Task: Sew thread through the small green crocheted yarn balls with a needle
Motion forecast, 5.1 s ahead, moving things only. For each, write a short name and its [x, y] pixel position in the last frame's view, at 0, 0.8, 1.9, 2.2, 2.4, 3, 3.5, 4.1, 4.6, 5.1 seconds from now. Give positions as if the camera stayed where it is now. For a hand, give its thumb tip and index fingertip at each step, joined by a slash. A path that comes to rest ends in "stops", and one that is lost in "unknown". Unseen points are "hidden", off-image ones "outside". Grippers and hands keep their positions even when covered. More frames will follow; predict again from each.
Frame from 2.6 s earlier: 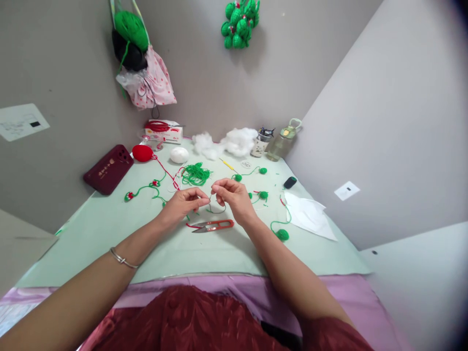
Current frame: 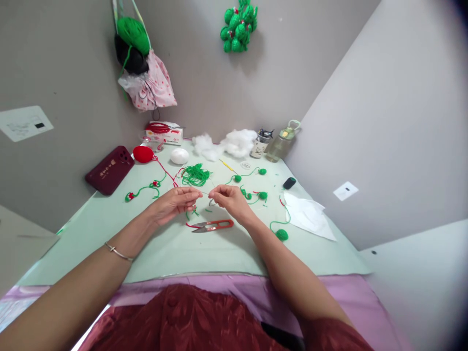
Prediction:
sewing needle with dark thread: [207, 197] [199, 199] [213, 193] [208, 197] [205, 195] [206, 189] [209, 198] [205, 195] [209, 191] [258, 197]
left hand: [201, 194]/[201, 198] [205, 197]/[205, 197] [205, 196]/[201, 205] [194, 182]/[191, 192] [204, 195]/[204, 194] [197, 188]/[196, 190] [207, 201]/[208, 203] [201, 192]/[192, 194] [197, 187]/[189, 185] [202, 193]/[202, 190]
right hand: [209, 194]/[210, 199] [199, 201]/[197, 205] [219, 187]/[221, 194] [213, 193]/[214, 199] [209, 195]/[209, 202] [214, 191]/[214, 198] [210, 193]/[208, 199] [212, 196]/[213, 203] [219, 189]/[219, 197] [264, 195]/[267, 195]

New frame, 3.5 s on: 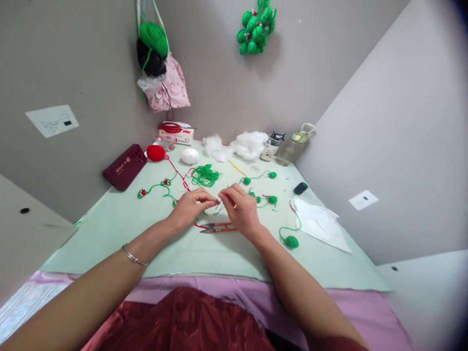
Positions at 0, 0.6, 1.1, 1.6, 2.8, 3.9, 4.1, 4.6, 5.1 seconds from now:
small green crocheted ball: [273, 200] [273, 200] [273, 200] hidden [202, 181] [213, 192] [213, 194] [214, 196] [215, 198]
sewing needle with dark thread: [219, 199] [215, 196] [220, 192] [267, 201] [271, 186] [218, 198] [218, 199] [219, 201] [219, 203]
left hand: [217, 202]/[217, 204] [211, 193]/[203, 194] [208, 188]/[200, 185] [213, 194]/[213, 190] [197, 180]/[198, 180] [215, 198]/[216, 189] [215, 199]/[214, 190] [218, 204]/[215, 195] [219, 204]/[216, 196]
right hand: [221, 195]/[218, 200] [222, 197]/[223, 204] [230, 191]/[229, 198] [274, 199]/[277, 200] [278, 170]/[282, 161] [218, 199]/[219, 202] [217, 200]/[220, 202] [218, 204]/[219, 201] [216, 205]/[220, 205]

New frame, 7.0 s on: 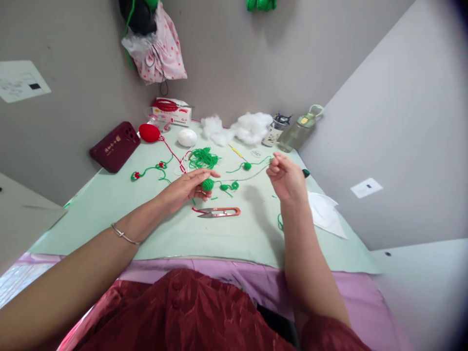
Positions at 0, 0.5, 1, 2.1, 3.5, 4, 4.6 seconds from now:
small green crocheted ball: [208, 184] [211, 179] [211, 183] [206, 172] stops
sewing needle with dark thread: [271, 158] [225, 175] [228, 175] [213, 180] stops
left hand: [213, 174]/[218, 181] [215, 182]/[221, 177] [217, 187]/[212, 181] [211, 179]/[205, 169] stops
right hand: [274, 154]/[278, 157] [229, 172]/[230, 175] [228, 172]/[231, 175] [215, 183]/[216, 186] [214, 181]/[220, 186] [216, 183]/[214, 184] [214, 183]/[216, 184]

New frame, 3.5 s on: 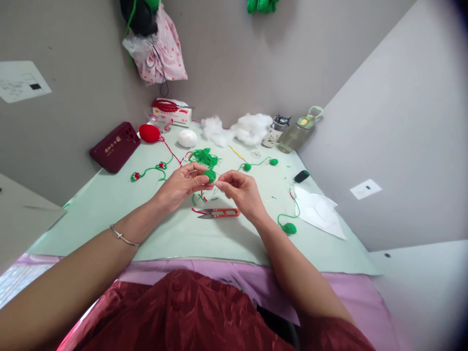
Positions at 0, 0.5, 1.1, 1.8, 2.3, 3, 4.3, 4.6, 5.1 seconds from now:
sewing needle with dark thread: [215, 182] [215, 181] [213, 181] [213, 182] [232, 170] [235, 169] [296, 149] [293, 146] [221, 181]
left hand: [211, 177]/[206, 174] [211, 178]/[207, 173] [211, 177]/[206, 173] [217, 187]/[210, 180] [219, 191]/[212, 184] [216, 186]/[211, 177] [217, 189]/[217, 181] [216, 187]/[213, 177] [215, 186]/[212, 174]
right hand: [215, 182]/[220, 186] [216, 184]/[215, 184] [215, 184]/[216, 185] [212, 184]/[216, 187] [233, 165]/[234, 174] [239, 170]/[236, 170] [290, 152]/[285, 156] [290, 149]/[286, 154] [229, 184]/[222, 186]

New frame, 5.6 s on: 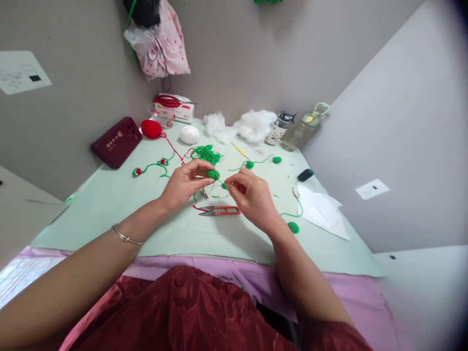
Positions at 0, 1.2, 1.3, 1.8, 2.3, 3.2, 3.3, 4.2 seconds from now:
small green crocheted ball: [213, 175] [215, 178] [215, 177] [217, 185] [220, 191] [217, 180] [216, 180] [216, 183]
sewing needle with dark thread: [222, 181] [219, 183] [218, 183] [220, 181] [267, 153] [230, 180] [230, 180] [222, 182]
left hand: [217, 182]/[213, 172] [219, 184]/[211, 177] [219, 183]/[212, 176] [222, 193]/[219, 184] [222, 199]/[224, 191] [218, 186]/[217, 174] [217, 186]/[216, 174] [219, 191]/[213, 177]
right hand: [231, 186]/[225, 190] [218, 184]/[223, 187] [218, 182]/[224, 185] [222, 182]/[222, 185] [268, 150]/[273, 160] [236, 179]/[231, 184] [237, 179]/[232, 185] [224, 183]/[223, 185]

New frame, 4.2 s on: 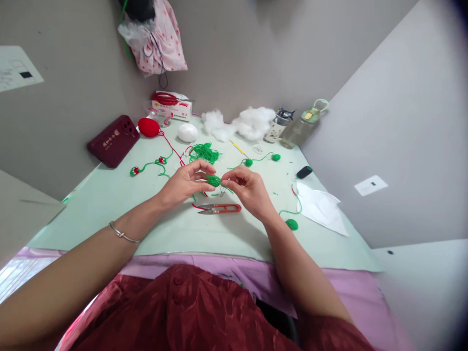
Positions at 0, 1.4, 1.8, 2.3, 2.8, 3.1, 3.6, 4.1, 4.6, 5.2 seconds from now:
small green crocheted ball: [214, 181] [207, 175] [210, 173] [210, 172] [207, 164] [208, 165] stops
sewing needle with dark thread: [221, 180] [278, 148] [330, 136] [294, 159] [211, 216] [217, 176] stops
left hand: [217, 189]/[212, 175] [216, 181]/[215, 172] [213, 179]/[214, 167] [212, 179]/[213, 169] [209, 168]/[206, 161] [210, 169]/[207, 161] [212, 171]/[206, 163] [211, 171]/[204, 164] stops
right hand: [223, 181]/[222, 183] [274, 156]/[274, 160] [313, 148]/[311, 153] [288, 172]/[285, 176] [221, 207]/[220, 210] [221, 178]/[220, 182] [220, 181]/[218, 185] [218, 180]/[218, 184] stops

